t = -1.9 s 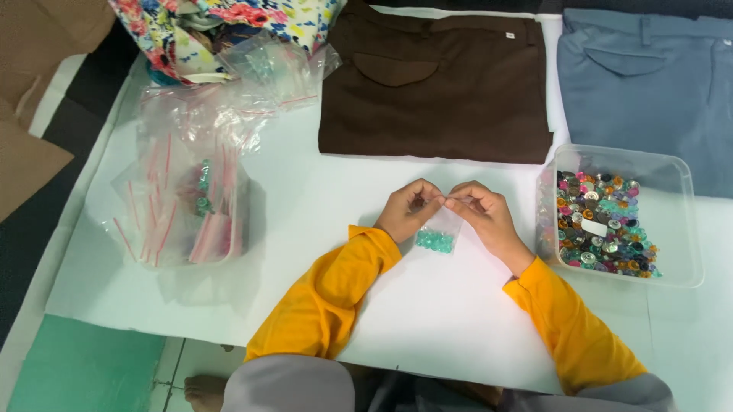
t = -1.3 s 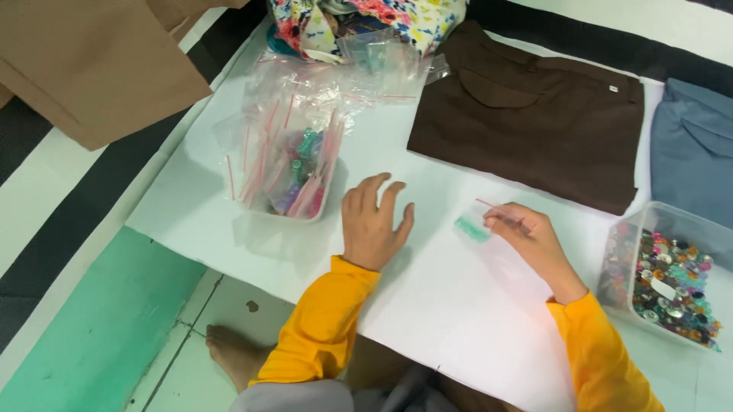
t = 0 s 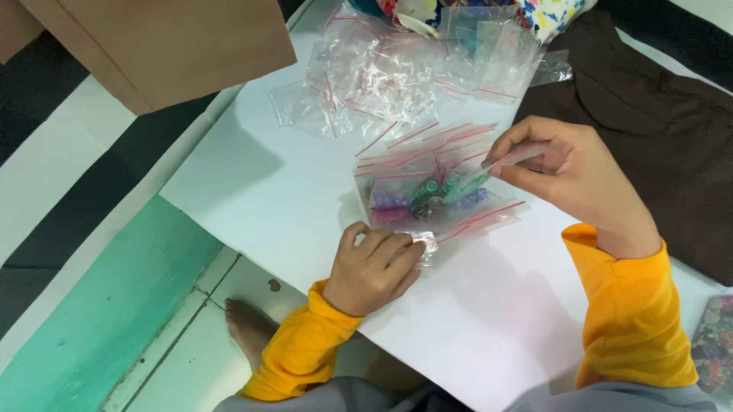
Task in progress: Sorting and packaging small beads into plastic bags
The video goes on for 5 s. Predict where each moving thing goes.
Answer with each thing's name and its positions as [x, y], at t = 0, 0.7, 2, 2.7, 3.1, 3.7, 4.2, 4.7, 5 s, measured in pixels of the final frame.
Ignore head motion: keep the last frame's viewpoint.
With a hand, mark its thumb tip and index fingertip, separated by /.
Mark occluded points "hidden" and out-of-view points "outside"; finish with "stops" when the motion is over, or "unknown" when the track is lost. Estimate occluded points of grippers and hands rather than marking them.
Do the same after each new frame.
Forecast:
small zip bag of teal beads: [487, 175] [442, 195] [436, 203] [436, 203] hidden hidden hidden hidden hidden
clear plastic tub of filled zip bags: [426, 200] [422, 198] [431, 198] [429, 197] [455, 216] [536, 268] stops
left hand: [418, 254]/[417, 247] [409, 246]/[401, 203] [406, 254]/[405, 222] [417, 250]/[353, 144] [395, 261]/[375, 183] [464, 272]/[460, 257] [499, 312]/[493, 258] [479, 290]/[499, 240] [486, 295]/[509, 239]
right hand: [491, 173]/[493, 162] [449, 206]/[436, 182] [485, 253]/[462, 203] [469, 231]/[463, 185] [566, 177]/[524, 173] [614, 272]/[608, 245] [545, 307]/[549, 307] [525, 305]/[518, 294] [536, 306]/[526, 298]

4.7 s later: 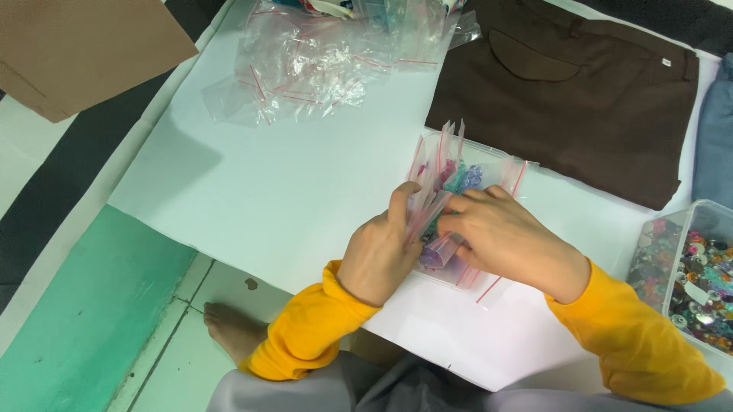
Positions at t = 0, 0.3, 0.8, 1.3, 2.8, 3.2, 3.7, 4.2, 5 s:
left hand: [409, 242]/[415, 190] [411, 244]/[416, 185] [421, 248]/[424, 186] [421, 247]/[413, 177] [430, 250]/[409, 192] [408, 237]/[413, 188] [400, 247]/[404, 181] [424, 254]/[393, 180] [415, 279]/[400, 225]
right hand: [460, 252]/[452, 243] [471, 252]/[461, 246] [447, 247]/[450, 245] [460, 212]/[450, 185] [522, 324]/[479, 270] [473, 242]/[453, 243] [473, 252]/[464, 252] [467, 268]/[445, 276] [441, 270]/[427, 272]

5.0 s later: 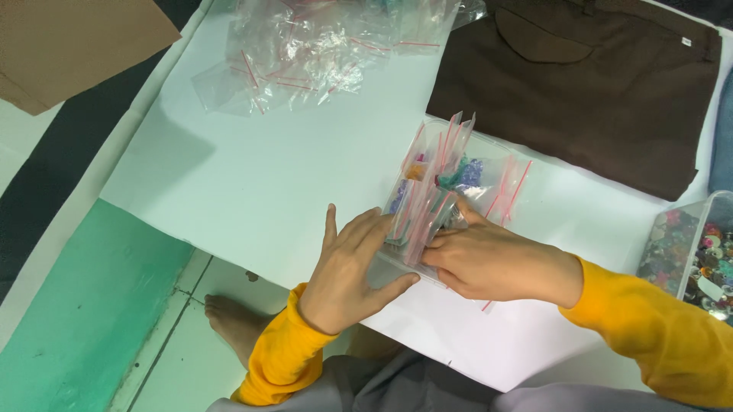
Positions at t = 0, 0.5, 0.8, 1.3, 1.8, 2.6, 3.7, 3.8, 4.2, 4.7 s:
left hand: [414, 278]/[398, 221] [396, 220]/[401, 200] [379, 213]/[385, 192] [386, 221]/[390, 199] [390, 228]/[393, 188] [390, 246]/[389, 252] [413, 254]/[390, 227] [406, 252]/[384, 240] [407, 256]/[378, 250] [415, 249]/[390, 225]
right hand: [442, 268]/[427, 269] [446, 236]/[448, 239] [435, 240]/[397, 201] [463, 245]/[451, 236] [444, 247]/[429, 239] [452, 230]/[445, 228] [489, 238]/[481, 205] [493, 243]/[493, 235] [434, 282]/[449, 278] [462, 267]/[474, 267]

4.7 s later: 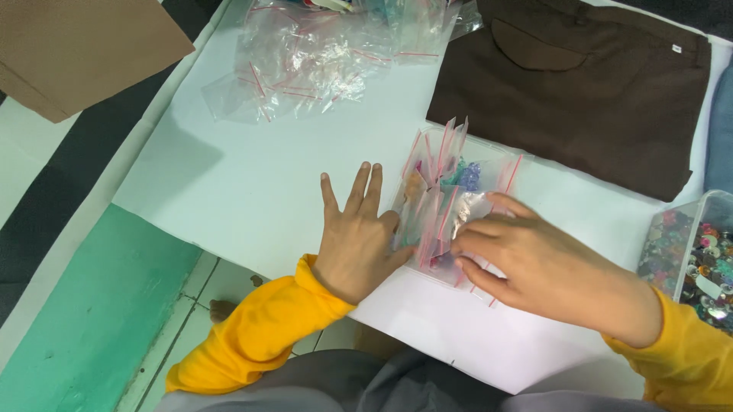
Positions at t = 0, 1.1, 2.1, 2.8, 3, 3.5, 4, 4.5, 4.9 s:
clear plastic tub of filled zip bags: [452, 206] [449, 213] [449, 210] [433, 259] [435, 257] [436, 254] [439, 255] [446, 256] [448, 255]
left hand: [413, 249]/[389, 226] [381, 247]/[381, 203] [374, 242]/[372, 210] [361, 224]/[388, 198] [381, 225]/[395, 195] [418, 246]/[416, 202] [433, 307]/[415, 213] [419, 242]/[419, 231] [418, 229]/[409, 229]
right hand: [457, 263]/[469, 264] [434, 244]/[433, 241] [425, 261]/[407, 250] [427, 248]/[414, 224] [445, 220]/[445, 214] [451, 238]/[431, 227] [444, 246]/[431, 247] [459, 241]/[442, 218] [447, 274]/[443, 271]

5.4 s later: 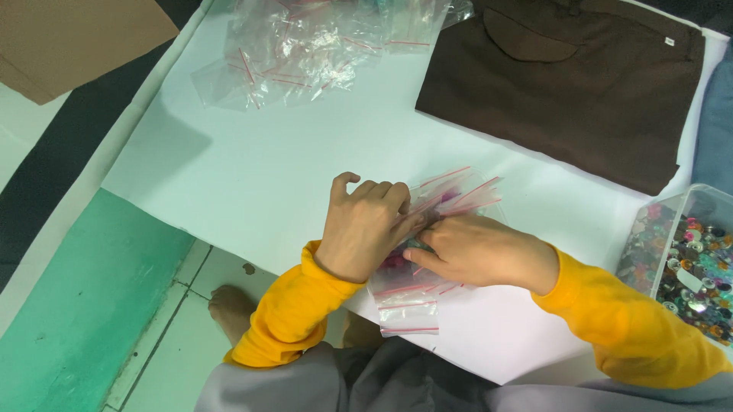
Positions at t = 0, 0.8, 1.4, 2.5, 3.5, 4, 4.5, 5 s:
left hand: [415, 215]/[399, 213] [424, 229]/[409, 230] [425, 223]/[410, 230] [416, 238]/[405, 241] [443, 249]/[418, 258] [414, 245]/[427, 229] [421, 251]/[424, 247] [417, 244]/[400, 251]
right hand: [408, 252]/[434, 260] [451, 266]/[441, 235] [447, 244]/[454, 254] [421, 315]/[434, 264] [474, 242]/[474, 241] [442, 262]/[444, 262] [454, 272]/[428, 280] [423, 332]/[427, 266]

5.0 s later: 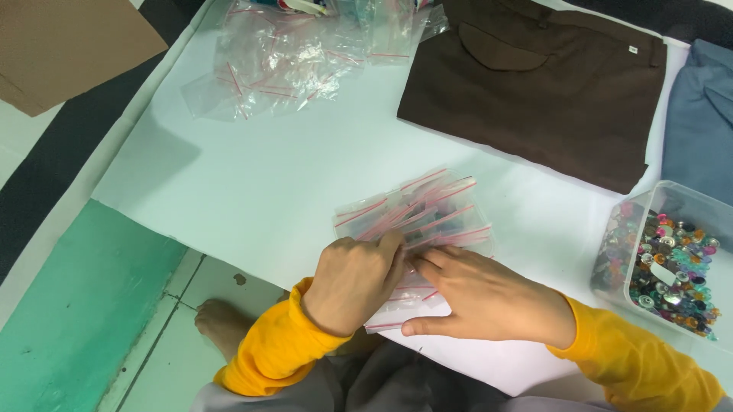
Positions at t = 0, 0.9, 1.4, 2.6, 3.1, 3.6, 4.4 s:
left hand: [399, 248]/[383, 255] [402, 245]/[411, 246] [430, 293]/[411, 228] [410, 269]/[408, 248] [409, 267]/[404, 246] [410, 269]/[405, 247] [423, 291]/[411, 241]
right hand: [405, 333]/[410, 269] [471, 249]/[460, 233] [478, 294]/[459, 246] [442, 286]/[439, 236] [447, 275]/[436, 238] [436, 289]/[435, 238] [442, 306]/[434, 236]

